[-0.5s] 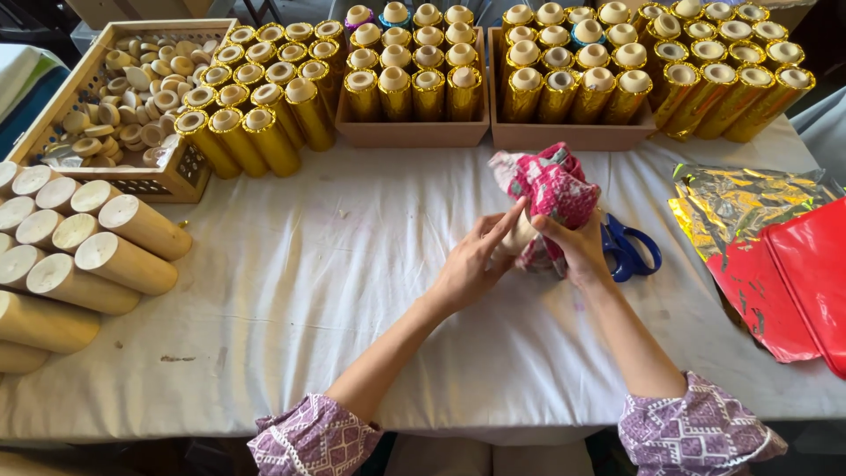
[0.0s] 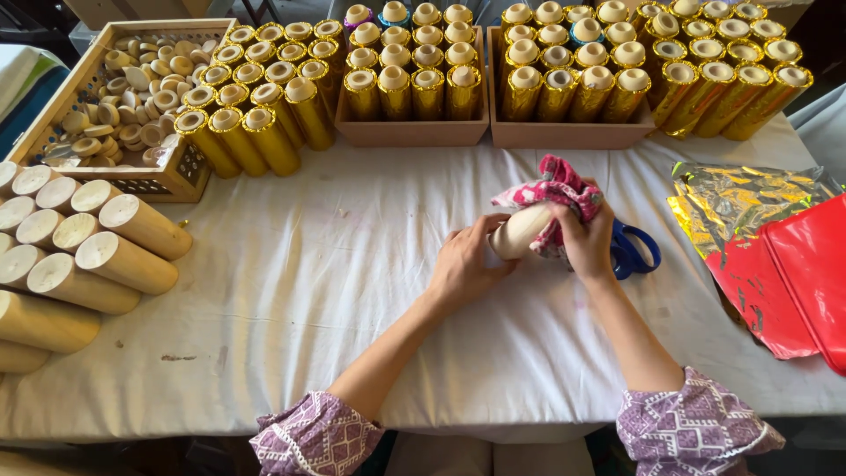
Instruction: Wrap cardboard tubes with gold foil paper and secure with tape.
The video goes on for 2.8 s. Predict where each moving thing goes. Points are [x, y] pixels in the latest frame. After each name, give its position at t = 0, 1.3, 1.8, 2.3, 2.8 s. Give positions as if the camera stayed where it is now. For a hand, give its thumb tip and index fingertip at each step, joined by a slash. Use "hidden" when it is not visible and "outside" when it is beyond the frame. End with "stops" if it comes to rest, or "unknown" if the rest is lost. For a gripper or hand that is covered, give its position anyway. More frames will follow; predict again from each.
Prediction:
plain wooden tube: [522, 229] [531, 241] [544, 242] [519, 232] [524, 232]
pink patterned cloth: [558, 196] [574, 191] [542, 195] [542, 190] [554, 196]
left hand: [518, 265]/[502, 216] [524, 264]/[489, 213] [522, 261]/[509, 229] [501, 242]/[500, 221] [521, 270]/[505, 224]
right hand: [554, 202]/[557, 199] [593, 184]/[579, 183] [578, 197]/[560, 188] [546, 216]/[539, 189] [541, 203]/[547, 198]

